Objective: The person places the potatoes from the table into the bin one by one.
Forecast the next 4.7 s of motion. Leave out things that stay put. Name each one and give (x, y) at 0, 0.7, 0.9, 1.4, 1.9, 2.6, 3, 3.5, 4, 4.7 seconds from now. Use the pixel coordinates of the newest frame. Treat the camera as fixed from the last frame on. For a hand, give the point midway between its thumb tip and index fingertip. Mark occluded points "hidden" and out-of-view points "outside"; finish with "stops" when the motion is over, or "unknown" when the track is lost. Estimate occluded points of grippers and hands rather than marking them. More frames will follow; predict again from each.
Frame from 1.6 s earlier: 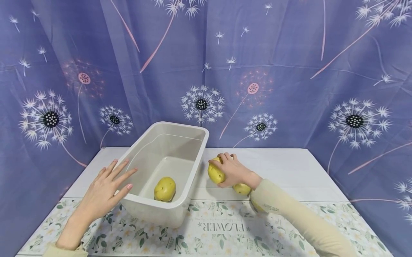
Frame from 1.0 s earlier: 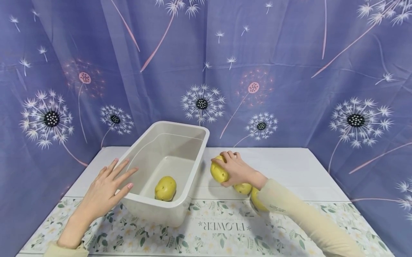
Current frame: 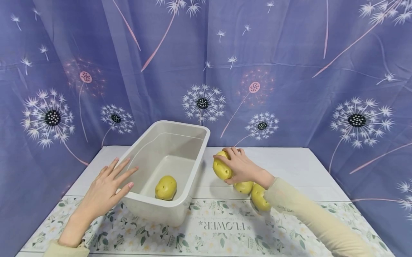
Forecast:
yellow potato: (223, 166) (222, 160) (221, 159) (219, 154) (216, 152) (213, 149) (212, 146) (210, 141) (206, 136) (200, 135)
right hand: (221, 169) (220, 164) (219, 163) (217, 158) (213, 157) (212, 153) (211, 151) (208, 145) (204, 141) (198, 139)

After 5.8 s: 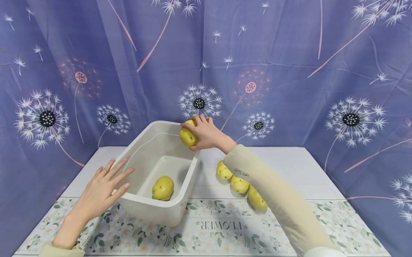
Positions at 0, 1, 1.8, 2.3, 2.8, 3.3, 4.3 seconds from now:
yellow potato: (189, 133) (185, 134) (186, 135) (182, 178) stops
right hand: (187, 137) (183, 137) (185, 136) (189, 134) (193, 134) (195, 136) (202, 137)

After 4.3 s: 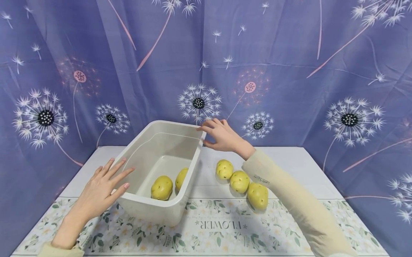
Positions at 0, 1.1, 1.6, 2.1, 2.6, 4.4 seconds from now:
right hand: (202, 136) (215, 145) (218, 150) (220, 153) (222, 156) (225, 166)

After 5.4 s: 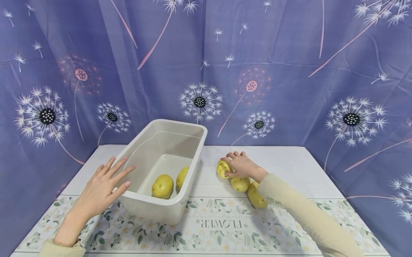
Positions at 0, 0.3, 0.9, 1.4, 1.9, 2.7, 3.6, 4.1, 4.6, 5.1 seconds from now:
yellow potato: (224, 169) (224, 169) (224, 169) (223, 170) (223, 169) (223, 169) (224, 165) (223, 162) (224, 158) (224, 156)

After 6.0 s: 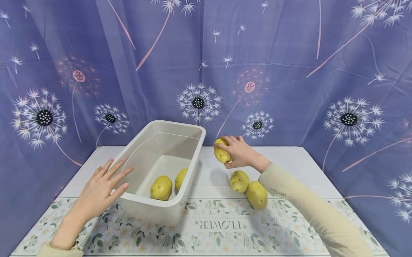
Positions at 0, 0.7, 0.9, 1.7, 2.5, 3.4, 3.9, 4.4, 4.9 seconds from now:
yellow potato: (222, 151) (218, 147) (217, 146) (211, 142) (207, 138) (197, 132) (192, 129) (188, 129) (185, 129)
right hand: (221, 155) (217, 152) (216, 152) (209, 147) (205, 143) (196, 136) (190, 133) (186, 133) (183, 133)

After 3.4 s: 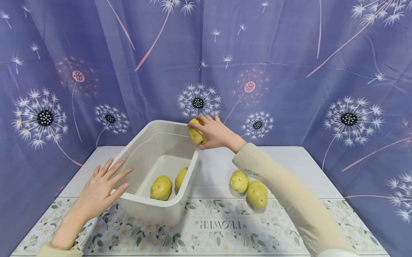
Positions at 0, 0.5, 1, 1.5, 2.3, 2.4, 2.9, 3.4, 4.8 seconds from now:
yellow potato: (197, 131) (192, 128) (187, 128) (185, 129) (186, 146) (186, 158) stops
right hand: (196, 136) (190, 133) (186, 133) (183, 133) (182, 133) (184, 133) (188, 132) (192, 129) (212, 142)

